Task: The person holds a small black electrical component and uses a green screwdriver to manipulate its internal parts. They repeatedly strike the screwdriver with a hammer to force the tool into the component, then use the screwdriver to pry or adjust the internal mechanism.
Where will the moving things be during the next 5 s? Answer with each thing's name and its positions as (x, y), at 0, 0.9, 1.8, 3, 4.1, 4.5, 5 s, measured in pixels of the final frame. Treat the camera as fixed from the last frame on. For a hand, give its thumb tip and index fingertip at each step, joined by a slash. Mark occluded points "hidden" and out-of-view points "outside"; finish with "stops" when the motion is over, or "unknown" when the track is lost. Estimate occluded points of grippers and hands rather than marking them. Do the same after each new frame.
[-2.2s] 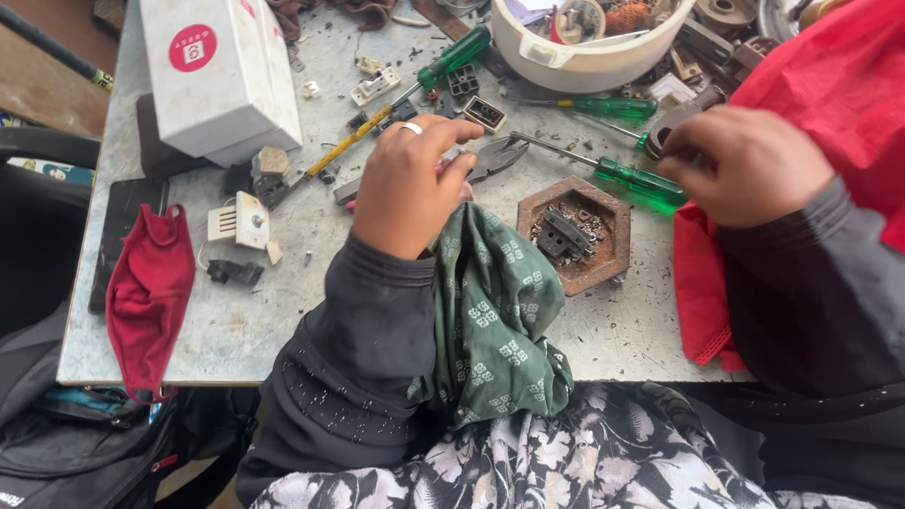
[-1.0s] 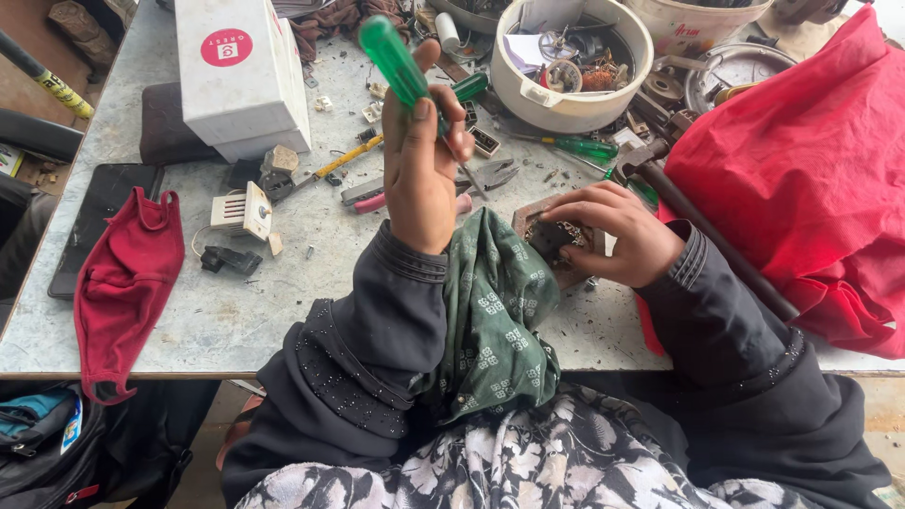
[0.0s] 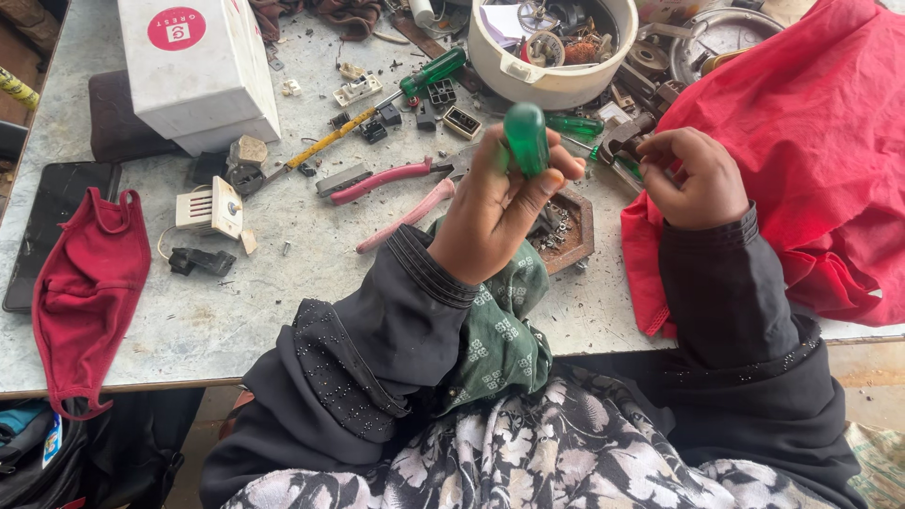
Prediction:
green-handled screwdriver: (530, 153) (526, 158) (505, 157) (544, 177) (558, 182) (560, 170) (617, 104)
small black electrical component: (539, 223) (539, 223) (548, 221) (570, 206) (568, 219) stops
left hand: (556, 176)/(551, 147) (553, 175)/(549, 148) (530, 163)/(520, 128) (566, 186)/(558, 154) (577, 197)/(579, 148) (578, 183)/(580, 132) (634, 117)/(633, 49)
right hand: (649, 169)/(648, 150) (649, 179)/(649, 167) (565, 239)/(571, 212) (579, 221)/(577, 180) (552, 241)/(578, 178) (568, 233)/(575, 184) (569, 231)/(577, 182)

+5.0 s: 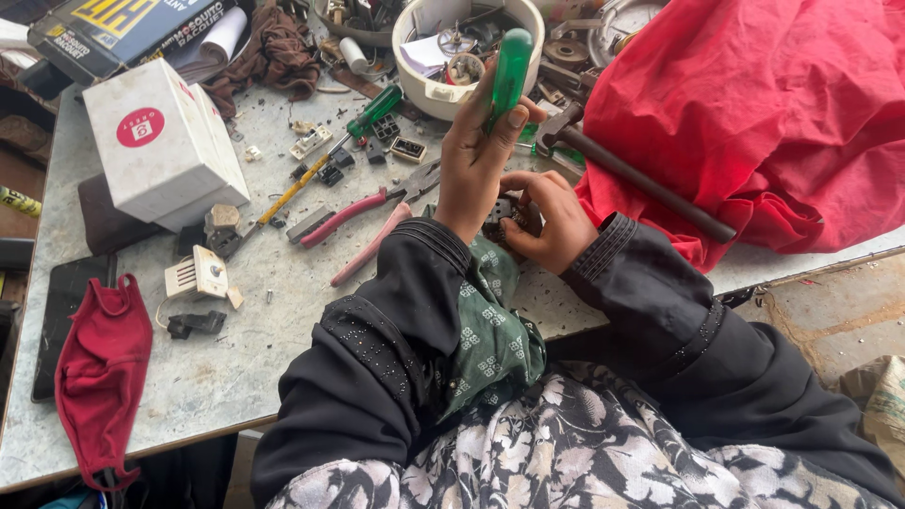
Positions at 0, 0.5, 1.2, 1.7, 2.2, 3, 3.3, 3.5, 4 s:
green-handled screwdriver: (501, 107) (502, 108) (524, 116) (526, 118) (526, 119) (527, 100) (526, 111) (521, 107) (531, 113)
hammer with dark handle: (631, 177) (631, 177) (631, 177) (631, 177) (620, 175) (679, 57) outside (684, 53) (779, 49)
left hand: (519, 115)/(503, 61) (518, 118)/(502, 57) (535, 134)/(531, 77) (517, 140)/(526, 105) (519, 141)/(529, 112) (512, 125)/(532, 107) (517, 135)/(532, 109) (513, 130)/(531, 107) (521, 134)/(537, 111)
right hand: (507, 225)/(502, 180) (508, 227)/(503, 181) (507, 230)/(506, 180) (510, 233)/(504, 196) (629, 196)/(634, 167) (788, 151)/(765, 93) outside/(902, 39) (841, 157)/(775, 110) (862, 115)/(844, 93)

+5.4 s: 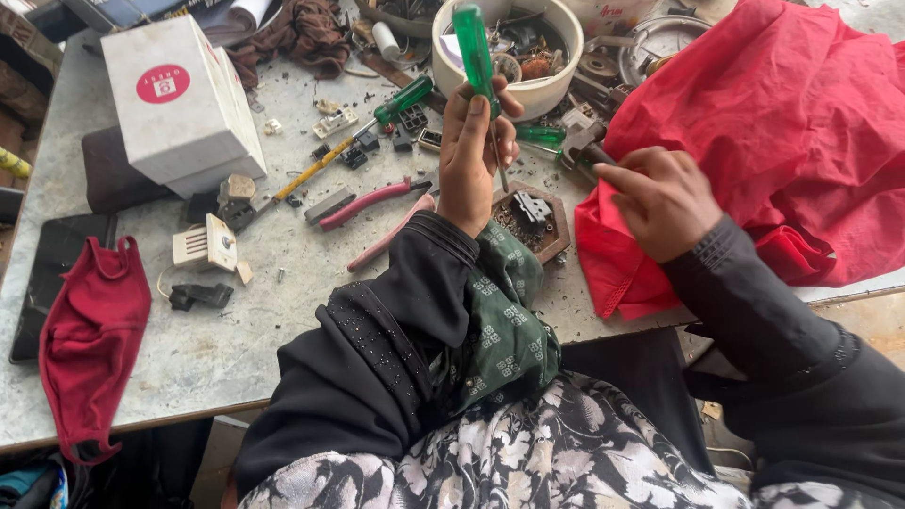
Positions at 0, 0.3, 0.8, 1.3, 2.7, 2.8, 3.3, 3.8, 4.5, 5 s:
green-handled screwdriver: (485, 96) (484, 100) (502, 103) (553, 124) (568, 123) (569, 117) (564, 114) (571, 113) (587, 127) (584, 121)
hammer with dark handle: (611, 167) (649, 184) (649, 184) (649, 184) (642, 185) (635, 182) outside outside hidden hidden
left hand: (476, 100)/(499, 78) (478, 101)/(503, 71) (502, 110)/(525, 89) (556, 136)/(569, 109) (564, 137)/(584, 120) (563, 136)/(583, 121) (557, 133)/(577, 123) (563, 136)/(582, 129) (574, 148)/(594, 139) (573, 142)/(590, 133)
right hand: (611, 204)/(595, 172) (528, 235)/(518, 177) (510, 234)/(530, 183) (523, 236)/(532, 180) (638, 212)/(648, 186) (635, 209)/(644, 181) (869, 143)/(866, 114) (855, 120)/outside (861, 120)/(830, 71) outside/(883, 96)

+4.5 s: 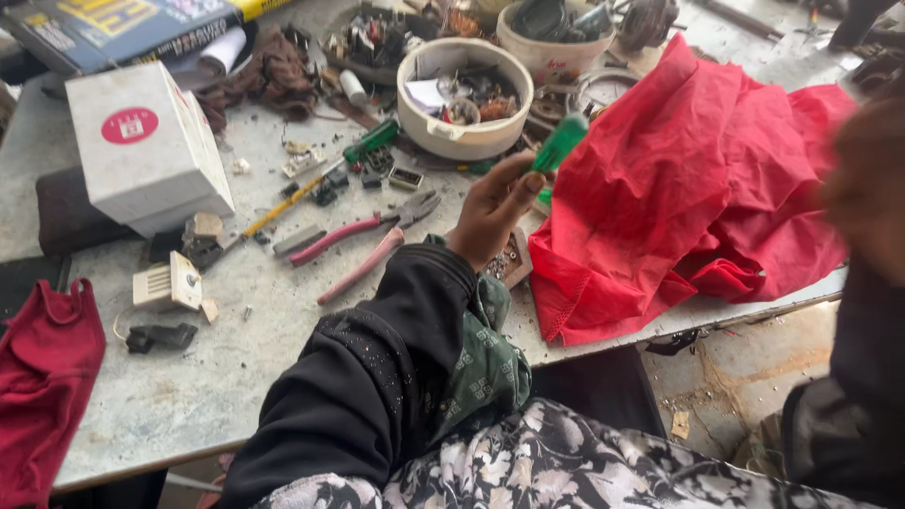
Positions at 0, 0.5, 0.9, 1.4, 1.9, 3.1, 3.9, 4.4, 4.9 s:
green-handled screwdriver: (544, 163) (541, 157) (535, 153) (534, 151) (520, 149) (463, 135) (424, 111) (436, 121) (483, 145)
small black electrical component: hidden hidden hidden hidden hidden (486, 229) (489, 185) (525, 171) (531, 166)
hammer with dark handle: hidden hidden (872, 270) (769, 167) (679, 119) (607, 203) stops
left hand: (534, 182)/(551, 173) (533, 177)/(547, 169) (529, 175)/(547, 165) (524, 168)/(541, 156) (521, 169)/(539, 163) (452, 143)/(486, 137) (432, 114)/(441, 128) (456, 123)/(456, 131) (514, 161)/(507, 149)
right hand: (771, 156)/(743, 116) (839, 143)/(786, 136) (826, 161)/(808, 168) outside/(904, 119) (769, 165)/(767, 110) (529, 236)/(522, 189) (494, 202)/(487, 154) (532, 181)/(524, 148) (541, 176)/(535, 156)

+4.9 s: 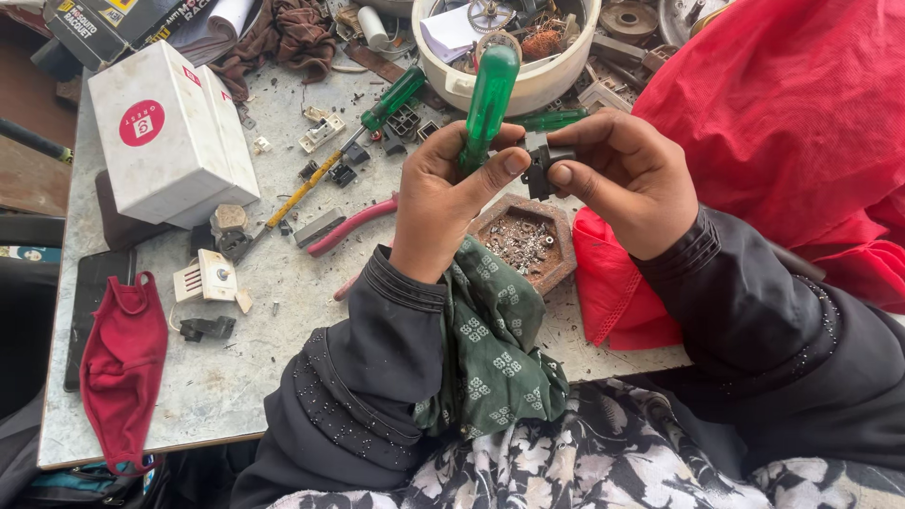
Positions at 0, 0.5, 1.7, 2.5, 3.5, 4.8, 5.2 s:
green-handled screwdriver: (478, 139) (479, 131) (392, 144) (431, 157) (445, 180) (438, 181) (438, 182)
small black electrical component: (544, 164) (542, 169) (503, 238) (500, 230) (502, 231) (488, 243) (488, 243)
left hand: (518, 160)/(515, 137) (499, 144)/(504, 131) (354, 138)/(392, 112) (426, 166)/(449, 130) (444, 198)/(463, 154) (426, 186)/(454, 150) (428, 196)/(459, 158)
right hand: (561, 174)/(556, 143) (564, 165)/(551, 140) (513, 271)/(502, 208) (499, 258)/(508, 204) (516, 234)/(521, 216) (489, 284)/(492, 220) (486, 275)/(497, 214)

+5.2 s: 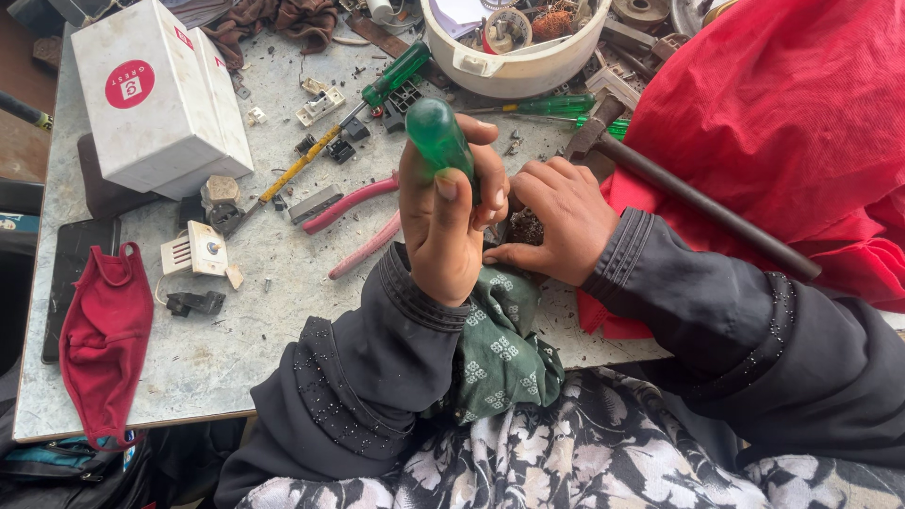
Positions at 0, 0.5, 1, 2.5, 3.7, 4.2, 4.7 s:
green-handled screwdriver: (452, 161) (459, 174) (458, 177) (428, 155) (451, 175) (449, 169) (483, 174)
hammer with dark handle: (686, 195) (686, 195) (686, 195) (686, 195) (686, 195) (645, 184) (831, 103)
left hand: (443, 175)/(476, 137) (457, 196)/(492, 150) (459, 199)/(486, 141) (420, 173)/(459, 127) (450, 196)/(484, 157) (467, 178)/(486, 158) (526, 179)/(517, 158)
right hand: (493, 262)/(507, 199) (502, 254)/(510, 201) (499, 253)/(514, 203) (500, 264)/(503, 195) (497, 264)/(496, 195) (652, 206)/(657, 164) (800, 242)/(901, 69)

